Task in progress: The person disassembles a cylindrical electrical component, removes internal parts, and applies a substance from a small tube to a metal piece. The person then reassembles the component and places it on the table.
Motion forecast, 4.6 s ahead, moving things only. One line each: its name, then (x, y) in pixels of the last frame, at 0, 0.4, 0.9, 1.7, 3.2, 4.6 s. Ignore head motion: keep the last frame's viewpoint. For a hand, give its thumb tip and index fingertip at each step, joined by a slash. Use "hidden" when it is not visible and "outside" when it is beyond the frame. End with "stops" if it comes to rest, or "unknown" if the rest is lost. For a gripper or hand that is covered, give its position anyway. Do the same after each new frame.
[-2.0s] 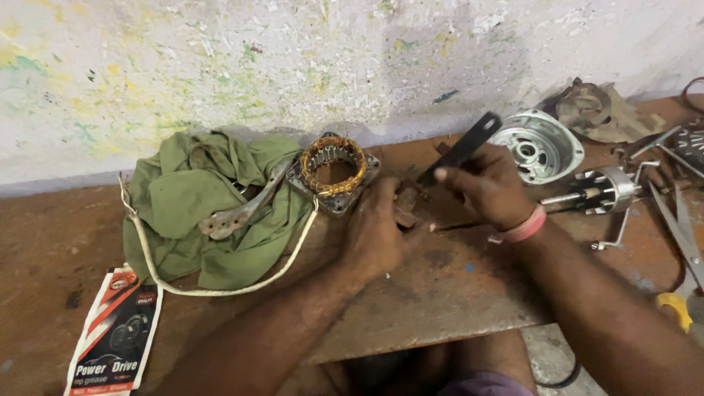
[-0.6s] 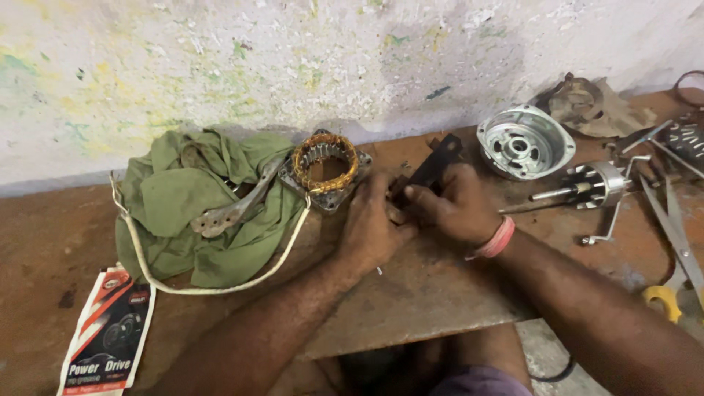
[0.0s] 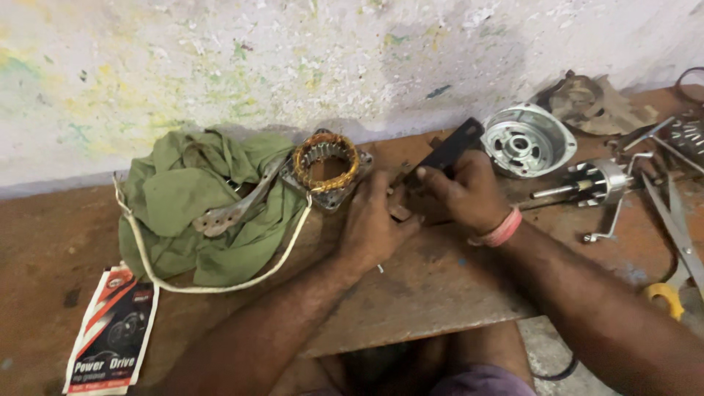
flat black metal blade: (443, 153) (439, 155) (446, 151) (429, 162) (460, 147) (409, 169)
rusty flanged metal cylinder: (398, 204) (395, 203) (399, 200) (396, 199) (395, 190) (392, 189)
left hand: (414, 221)/(391, 178) (414, 219)/(391, 177) (416, 218)/(392, 177) (415, 220)/(392, 179) (418, 214)/(395, 174) (411, 201)/(388, 177)
right hand: (419, 178)/(416, 184) (418, 179)/(415, 180) (420, 175)/(416, 178) (413, 182)/(415, 188) (441, 167)/(442, 156) (413, 186)/(420, 186)

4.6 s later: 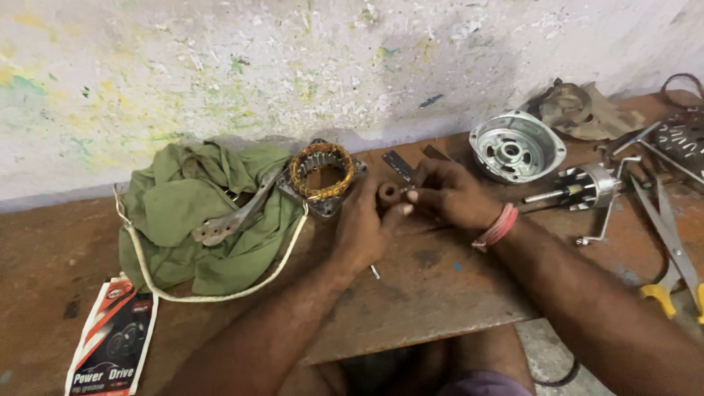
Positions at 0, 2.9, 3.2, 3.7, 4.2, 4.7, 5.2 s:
yellow and red glue bottle: hidden hidden (463, 115) (429, 113) (417, 128) stops
small metal pin piece: (405, 191) hidden hidden (367, 178) (372, 184) stops
left hand: (409, 209)/(386, 186) (362, 173)/(368, 162) (365, 180)/(366, 167) (367, 185)/(369, 169) (375, 189)/(376, 174) stops

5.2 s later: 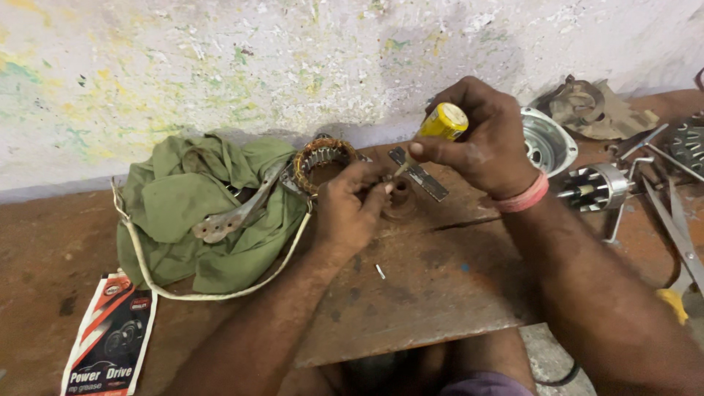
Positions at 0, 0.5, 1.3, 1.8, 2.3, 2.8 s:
yellow and red glue bottle: (439, 128) (444, 129) (443, 130) (444, 130) (469, 99) (478, 95)
small metal pin piece: (387, 179) (388, 178) (385, 179) (386, 179) (401, 208) (415, 237)
left hand: (384, 187)/(386, 173) (386, 186)/(386, 173) (385, 186)/(384, 176) (386, 185)/(385, 174) (403, 201)/(402, 192) (420, 208)/(399, 166)
right hand: (416, 142)/(434, 117) (421, 140)/(440, 116) (418, 137)/(440, 114) (418, 137)/(441, 115) (459, 93)/(469, 86) (473, 88)/(481, 80)

